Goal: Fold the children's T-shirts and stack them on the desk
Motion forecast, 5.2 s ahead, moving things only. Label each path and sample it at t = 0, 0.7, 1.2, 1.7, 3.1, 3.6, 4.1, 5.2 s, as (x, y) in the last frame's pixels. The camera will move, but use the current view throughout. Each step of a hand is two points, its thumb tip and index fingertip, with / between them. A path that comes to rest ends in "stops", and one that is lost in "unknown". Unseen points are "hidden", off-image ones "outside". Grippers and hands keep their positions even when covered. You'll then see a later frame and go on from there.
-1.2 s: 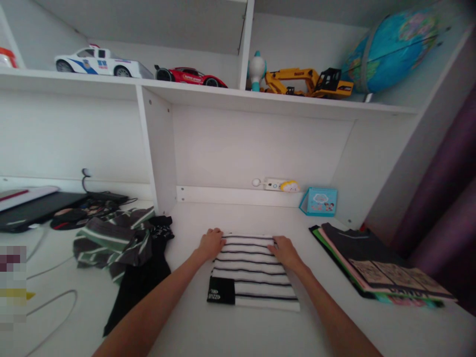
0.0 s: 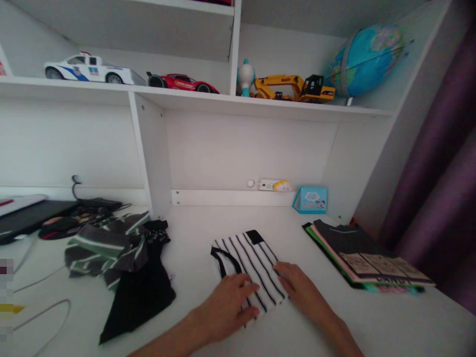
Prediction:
white T-shirt with black stripes: (249, 272) (245, 271) (244, 271) (244, 271) (308, 251) (377, 257) hidden (372, 264)
stack of folded T-shirts: (361, 256) (361, 256) (362, 256) hidden (351, 284) stops
left hand: (254, 308)/(260, 290) (238, 278)/(236, 259) (238, 277)/(235, 257) (235, 277)/(233, 258) (279, 251)/(274, 224) unknown
right hand: (283, 275)/(274, 267) (348, 288)/(334, 263) (374, 286)/(359, 264) unknown

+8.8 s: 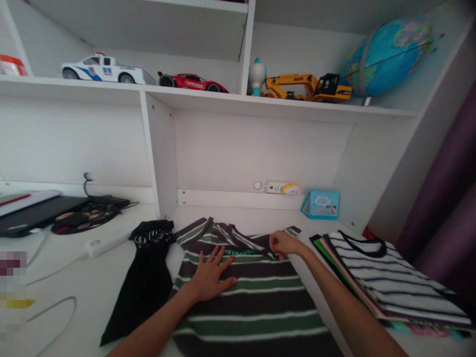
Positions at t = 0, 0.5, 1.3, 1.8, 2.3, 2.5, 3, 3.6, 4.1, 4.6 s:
green and dark gray striped T-shirt: (245, 290) (244, 281) (235, 279) (238, 277) (242, 275) (242, 276) stops
left hand: (237, 281)/(235, 256) (236, 279)/(233, 253) (203, 228)/(204, 219) (203, 221)/(201, 211) (224, 237)/(217, 225) (224, 237)/(215, 224) (213, 346)/(231, 321) (207, 336)/(223, 327) (210, 335)/(217, 328) (179, 324)/(191, 302)
right hand: (270, 250)/(269, 250) (257, 216)/(257, 211) unknown

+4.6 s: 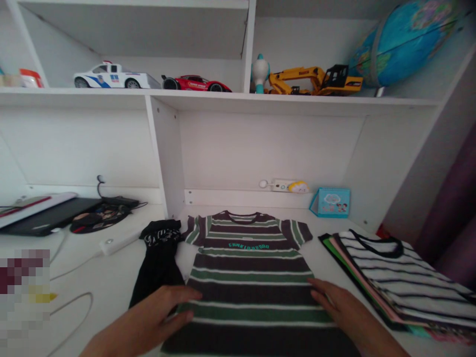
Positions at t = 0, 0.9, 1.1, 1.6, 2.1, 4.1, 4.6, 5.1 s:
green and dark gray striped T-shirt: (250, 278) (250, 274) (249, 274) (249, 273) (248, 271) (252, 276) (251, 282) (264, 287)
left hand: (188, 321)/(199, 300) (224, 241)/(219, 230) (224, 241)/(219, 230) (224, 241)/(219, 229) (218, 233)/(209, 225) (244, 349)/(254, 312) (266, 348)/(281, 343) (228, 311)/(236, 295)
right hand: (313, 291)/(305, 281) (292, 225)/(291, 226) (292, 222)/(290, 222) (306, 226)/(308, 220) (269, 241)/(274, 231) (264, 317)/(261, 281) outside (222, 262)/(219, 260)

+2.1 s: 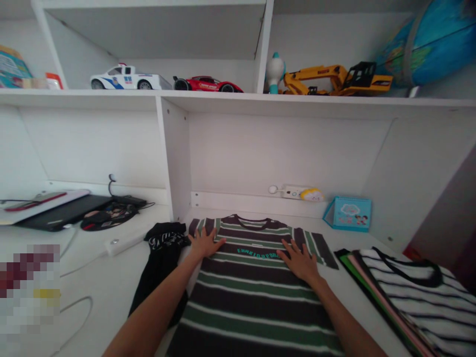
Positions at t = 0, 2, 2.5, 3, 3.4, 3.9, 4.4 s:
green and dark gray striped T-shirt: (254, 284) (259, 294) (259, 304) (276, 318) (268, 234) (276, 250) (284, 266)
left hand: (224, 240)/(214, 230) outside/(262, 339) outside (234, 346)/(243, 323) (282, 287)/(279, 283) unknown
right hand: (278, 252)/(284, 241) (272, 346)/(270, 301) outside (228, 282)/(224, 280) (276, 157)/(280, 159) unknown

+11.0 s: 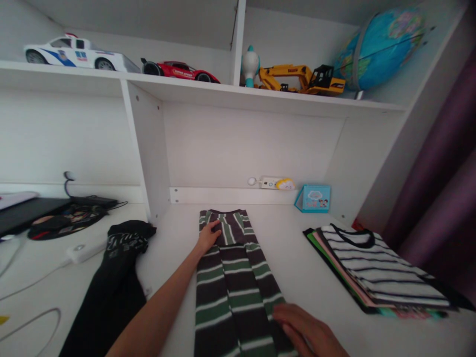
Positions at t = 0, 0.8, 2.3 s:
green and dark gray striped T-shirt: (237, 278) (235, 267) (233, 265)
right hand: (282, 321)/(266, 303) (245, 243)/(246, 238) (238, 216)/(241, 213)

